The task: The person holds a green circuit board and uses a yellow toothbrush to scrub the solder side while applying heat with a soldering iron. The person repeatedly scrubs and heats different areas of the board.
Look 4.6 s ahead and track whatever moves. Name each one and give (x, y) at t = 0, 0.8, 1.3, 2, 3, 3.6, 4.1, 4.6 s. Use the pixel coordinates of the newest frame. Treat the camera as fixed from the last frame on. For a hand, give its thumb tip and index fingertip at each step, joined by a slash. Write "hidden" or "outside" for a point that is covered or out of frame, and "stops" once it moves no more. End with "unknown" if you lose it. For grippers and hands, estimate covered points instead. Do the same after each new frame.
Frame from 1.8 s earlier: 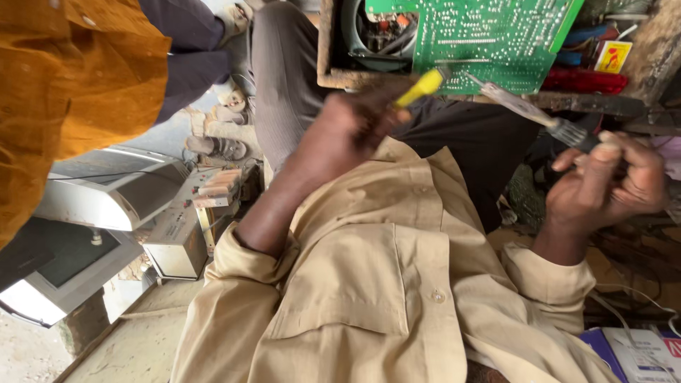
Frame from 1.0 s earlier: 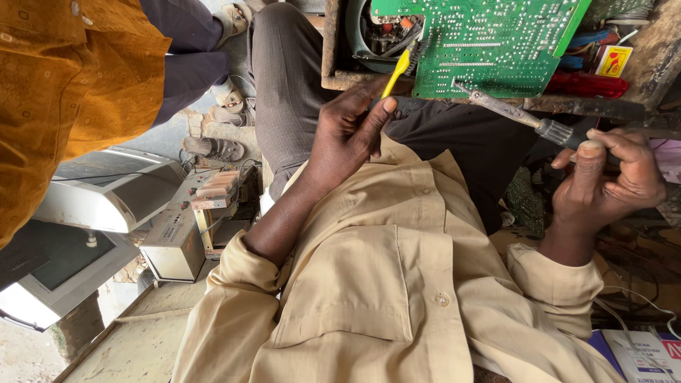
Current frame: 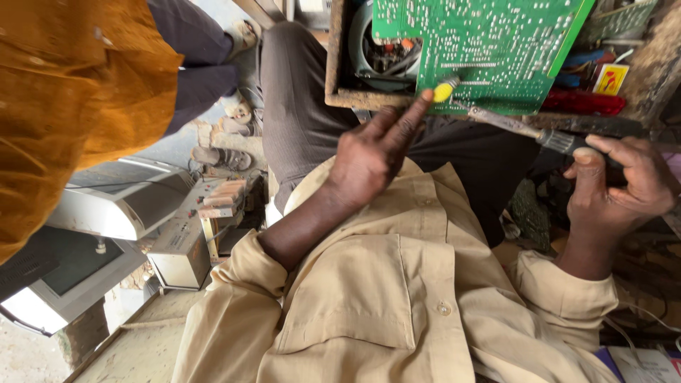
yellow toothbrush: (441, 94) (461, 140) (413, 98) (411, 86) (411, 86) (421, 90) (456, 95) (454, 90)
soldering iron: (545, 137) (611, 141) (544, 147) (539, 144) (541, 148) (545, 139) (536, 138) (646, 142)
left hand: (405, 129)/(424, 93) (410, 150)/(438, 127) (398, 134)/(402, 123) (400, 125)/(405, 89) (400, 124)/(403, 89) (407, 127)/(408, 88) (407, 132)/(442, 100) (403, 140)/(431, 117)
right hand: (582, 149)/(593, 142) (661, 180)/(647, 175) (596, 162)/(590, 162) (587, 160)/(589, 157) (583, 164)/(596, 159) (579, 157)/(594, 150) (574, 146)/(578, 146) (678, 180)/(650, 193)

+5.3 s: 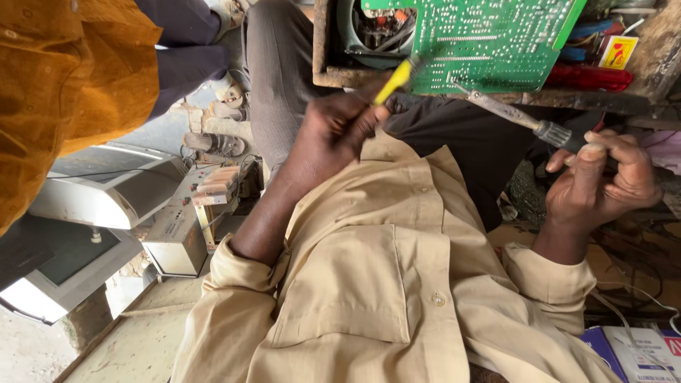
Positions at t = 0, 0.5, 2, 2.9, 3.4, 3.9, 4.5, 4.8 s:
yellow toothbrush: (399, 76) (392, 64) (407, 71) (399, 62) (403, 63) (412, 69) (450, 71) (449, 79)
soldering iron: (541, 128) (534, 128) (542, 131) (539, 125) (540, 124) (543, 117) (539, 116) (573, 120)
left hand: (386, 115)/(389, 102) (383, 105)/(388, 65) (389, 116)/(396, 76) (391, 103)/(390, 61) (392, 107)/(390, 63) (397, 109)/(395, 65) (398, 118)/(433, 77) (393, 126)/(431, 79)
right hand: (593, 142)/(588, 141) (585, 143)/(583, 142) (592, 148)/(589, 143) (586, 143)/(587, 134) (581, 139)/(588, 135) (583, 132)/(596, 123) (579, 121)/(584, 121) (634, 148)/(621, 146)

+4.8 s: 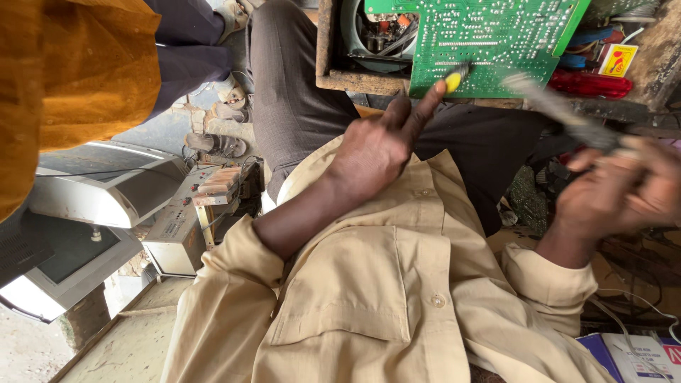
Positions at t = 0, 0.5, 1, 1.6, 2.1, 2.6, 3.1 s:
yellow toothbrush: (452, 81) (455, 81) (410, 86) (400, 63) (410, 68) (440, 77) (452, 80)
soldering iron: (575, 124) (597, 131) (539, 131) stops
left hand: (396, 127)/(435, 80) (417, 126)/(450, 86) (392, 123)/(399, 89) (388, 106)/(393, 68) (397, 110)/(399, 68) (410, 113)/(423, 76) (401, 127)/(442, 85)
right hand: (635, 153)/(622, 151) (644, 161)/(639, 154) (591, 146)/(585, 145) (586, 142)/(585, 140) (571, 141)/(591, 132) (572, 136)/(587, 131) (598, 146)/(596, 144)

